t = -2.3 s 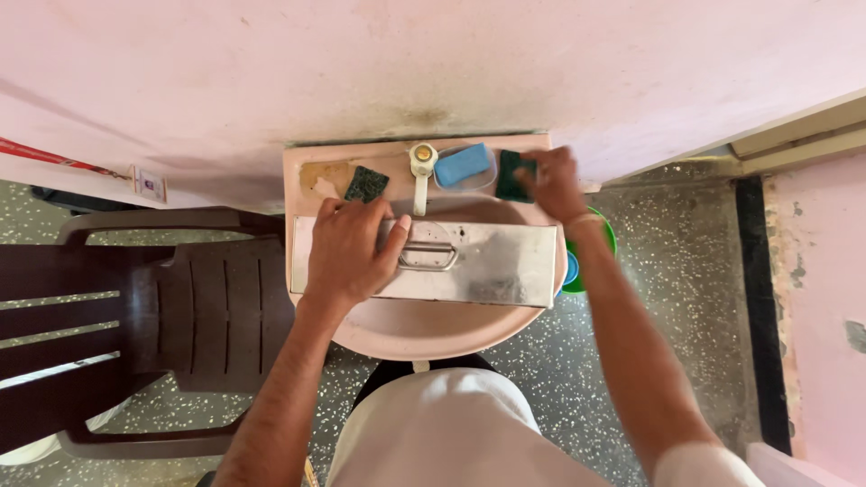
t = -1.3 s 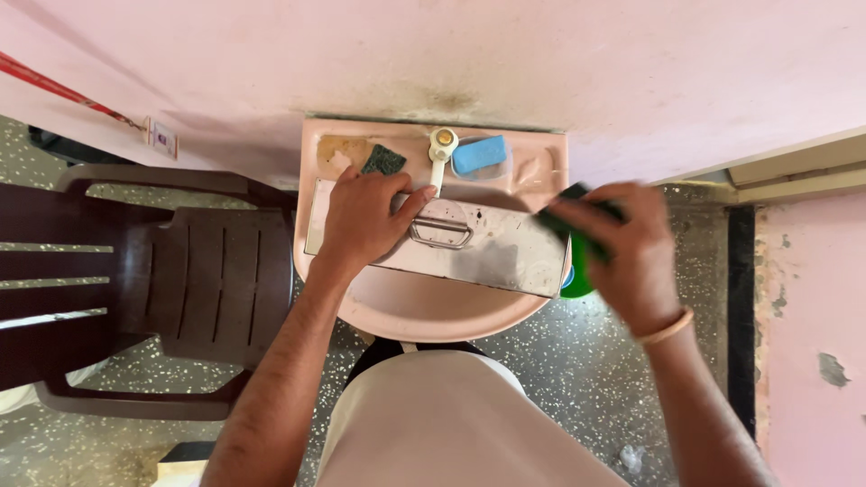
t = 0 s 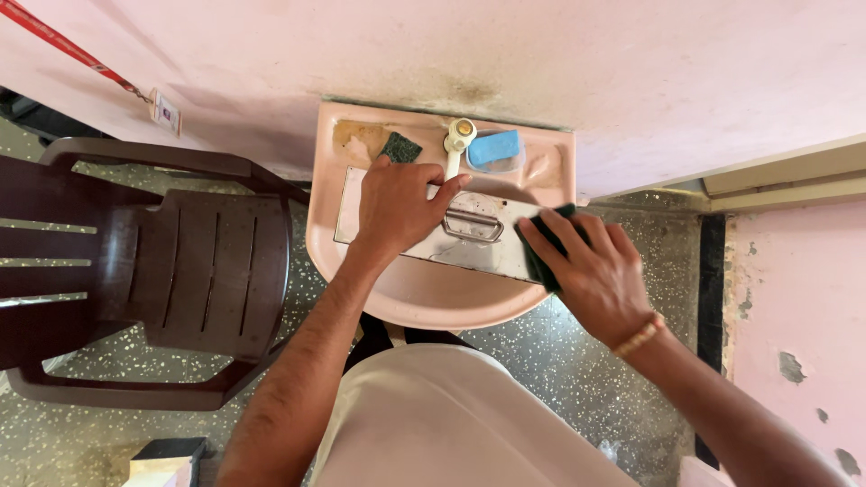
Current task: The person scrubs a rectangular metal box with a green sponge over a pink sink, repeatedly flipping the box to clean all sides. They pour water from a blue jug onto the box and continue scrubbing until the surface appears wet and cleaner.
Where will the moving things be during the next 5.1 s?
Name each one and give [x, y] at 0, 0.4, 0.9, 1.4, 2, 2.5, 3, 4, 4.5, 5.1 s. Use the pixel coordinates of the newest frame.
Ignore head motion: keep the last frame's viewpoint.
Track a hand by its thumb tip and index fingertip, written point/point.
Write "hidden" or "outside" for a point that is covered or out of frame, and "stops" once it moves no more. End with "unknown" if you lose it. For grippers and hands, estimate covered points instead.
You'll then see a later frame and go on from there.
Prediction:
rectangular metal box: [447, 226] [448, 217] [449, 215] [454, 217] [464, 219] [471, 212] [468, 211] [466, 209] [470, 209] [464, 205]
green scrub sponge: [547, 246] [527, 228] [518, 203] [524, 206] [548, 224] [521, 250] [508, 256] [537, 251] [384, 211] [479, 232]
left hand: [467, 181]/[435, 200] [469, 172]/[437, 189] [452, 157]/[433, 181] [441, 168]/[424, 171] [419, 165]/[374, 162] [414, 160]/[374, 158] [414, 157]/[369, 157] [407, 147]/[364, 152] [405, 145]/[362, 155] [409, 138]/[369, 145]
right hand: [537, 259]/[522, 218] [506, 262]/[513, 203] [512, 229]/[502, 183] [523, 233]/[509, 190] [543, 255]/[535, 207] [511, 292]/[494, 255] [505, 293]/[480, 266] [543, 275]/[521, 270] [396, 247]/[379, 232] [469, 250]/[456, 244]

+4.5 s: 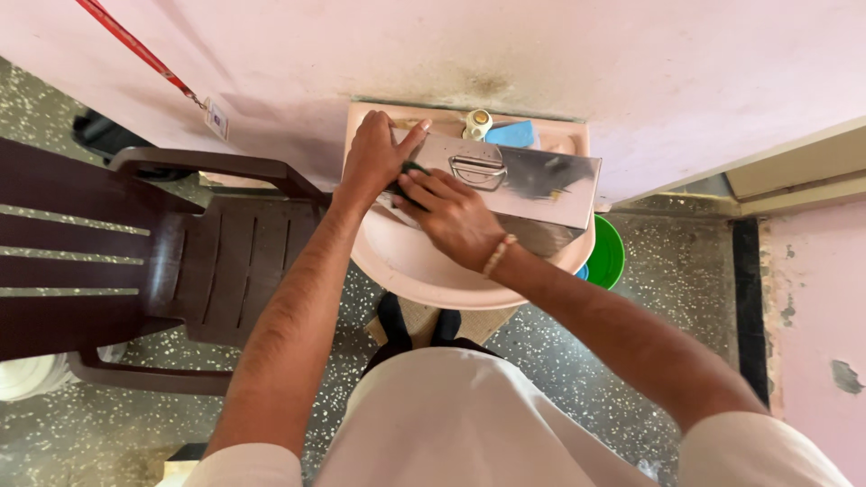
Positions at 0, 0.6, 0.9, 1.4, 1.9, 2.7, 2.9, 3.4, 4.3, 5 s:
green scrub sponge: [411, 184] [496, 196] [421, 181] [543, 200] [455, 171] [488, 188] [544, 189] [472, 171] [557, 184] [511, 143]
left hand: [431, 125]/[392, 138] [434, 120]/[398, 131] [439, 126]/[402, 131] [441, 125]/[404, 130] [439, 123]/[407, 131] [433, 125]/[402, 134] [435, 126]/[403, 133] [432, 126]/[398, 131] [418, 109]/[399, 142] [405, 109]/[395, 138]
right hand: [422, 212]/[407, 197] [489, 211]/[477, 205] [437, 207]/[413, 193] [529, 221]/[519, 213] [453, 203]/[439, 180] [501, 208]/[480, 182] [543, 208]/[537, 177] [472, 175]/[457, 145] [566, 210]/[546, 172] [525, 162]/[490, 147]

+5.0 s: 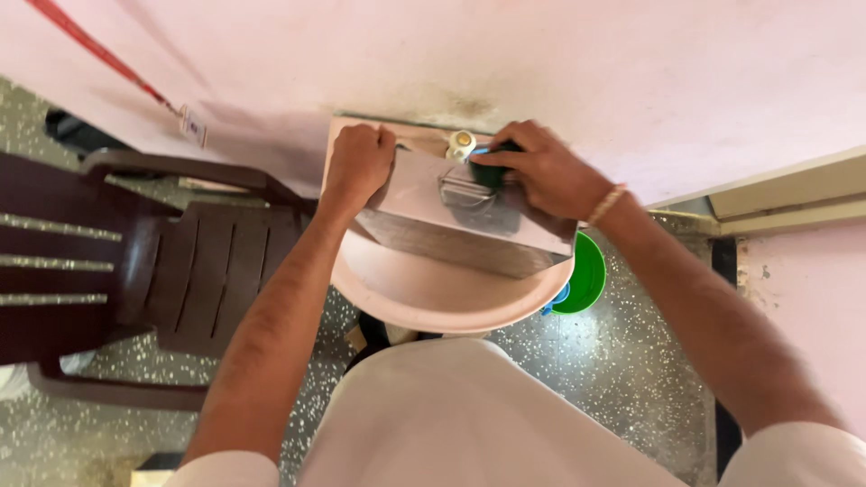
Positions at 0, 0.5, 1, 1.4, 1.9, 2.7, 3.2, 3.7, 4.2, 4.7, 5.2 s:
green scrub sponge: [492, 165] [492, 173] [509, 175] [450, 159] [505, 172] [503, 173] [470, 171] [463, 169] [523, 217] [469, 230] [423, 221]
right hand: [507, 184]/[472, 168] [519, 190]/[470, 183] [539, 189]/[486, 185] [494, 169]/[434, 171] [536, 189]/[476, 186] [524, 190]/[478, 188] [501, 179]/[442, 180] [493, 180]/[439, 179] [546, 234]/[506, 203] [484, 253]/[476, 213] [446, 247]/[423, 202]

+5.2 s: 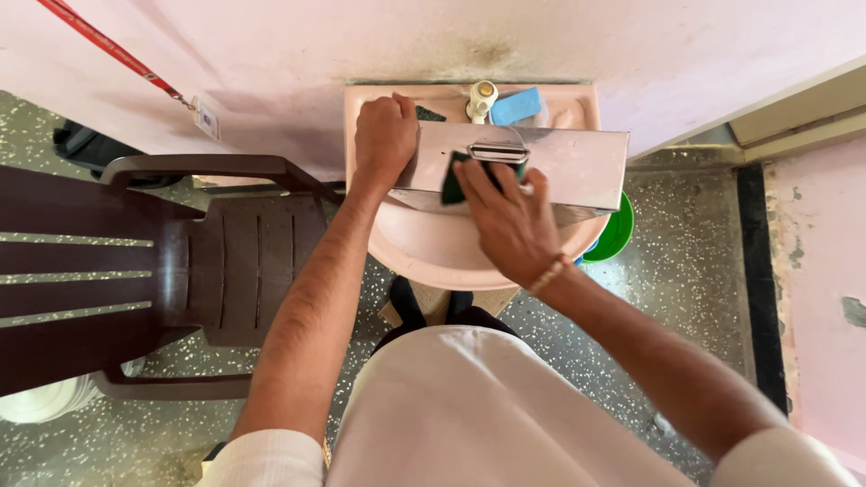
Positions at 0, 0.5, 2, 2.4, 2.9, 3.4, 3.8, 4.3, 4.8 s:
rectangular metal box: [505, 169] [509, 171] [478, 149] [472, 152] [488, 150] [501, 150] [484, 161] stops
green scrub sponge: [468, 180] [506, 181] [585, 174] [588, 170] [600, 137] [631, 122] [615, 136] [610, 140] [606, 135]
left hand: [401, 90]/[400, 125] [405, 92]/[404, 125] [567, 43]/[529, 109] [608, 64]/[571, 122] [598, 63]/[565, 112] [522, 99]/[492, 111] [364, 109]/[385, 133] [395, 101]/[395, 131] [388, 92]/[394, 121]
right hand: [494, 205]/[467, 159] [526, 210]/[493, 167] [587, 189]/[602, 165] [586, 179]/[598, 155] [605, 152]/[606, 111] [610, 141]/[638, 102] [610, 145]/[618, 130] [614, 155]/[633, 122] [590, 158]/[622, 122]

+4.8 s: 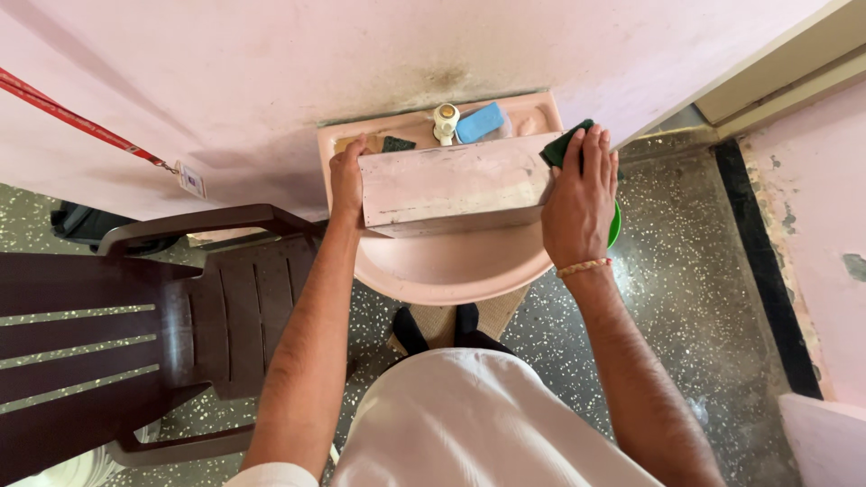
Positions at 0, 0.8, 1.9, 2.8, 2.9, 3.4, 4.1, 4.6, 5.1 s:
green scrub sponge: [566, 145] [528, 148] [343, 177] [469, 193] [479, 195] [490, 194] [487, 168] [448, 151] [556, 164]
left hand: [358, 136]/[369, 161] [344, 129]/[357, 152] [341, 133]/[357, 151] [351, 123]/[367, 147] [351, 122]/[367, 146] [352, 119]/[363, 146] [389, 114]/[373, 149] [373, 116]/[369, 153] [368, 118]/[365, 159]
right hand: [556, 168]/[578, 130] [533, 169]/[528, 165] [371, 200]/[344, 181] [462, 209]/[451, 202] [470, 204]/[461, 199] [486, 204]/[468, 202] [490, 186]/[472, 175] [464, 160]/[446, 154] [559, 172]/[554, 155]

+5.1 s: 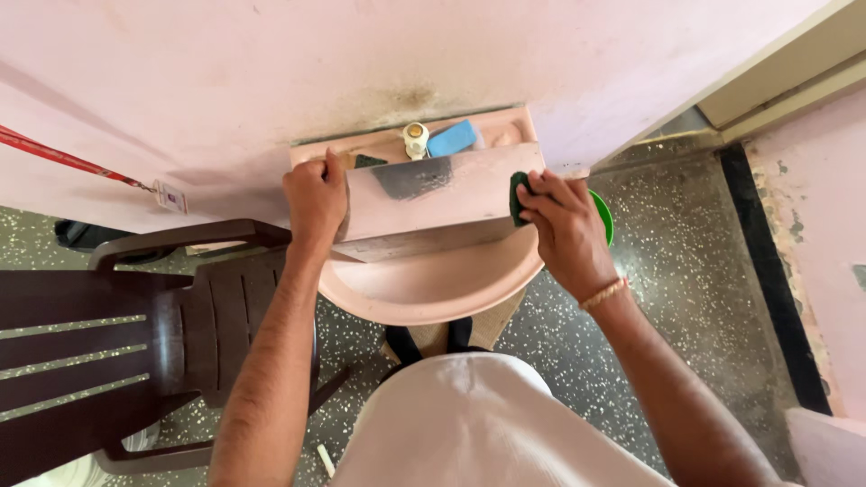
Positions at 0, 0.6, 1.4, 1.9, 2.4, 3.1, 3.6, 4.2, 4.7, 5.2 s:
green scrub sponge: [521, 198] [538, 186] [540, 191] [536, 180] [532, 166] [462, 183] [386, 187] [348, 200] [522, 180] [560, 176]
left hand: [334, 149]/[334, 189] [340, 147]/[337, 186] [340, 150]/[341, 184] [338, 149]/[338, 181] [338, 148]/[342, 185] [342, 150]/[343, 188] [342, 147]/[344, 182] [308, 171]/[336, 174] [337, 187]/[343, 203] [328, 174]/[321, 206]
right hand: [525, 206]/[519, 188] [544, 189]/[539, 185] [545, 188]/[543, 192] [544, 173]/[539, 173] [538, 167]/[529, 161] [459, 194]/[446, 189] [374, 223]/[368, 207] [370, 253]/[335, 164] [498, 245]/[502, 141] [534, 237]/[532, 131]

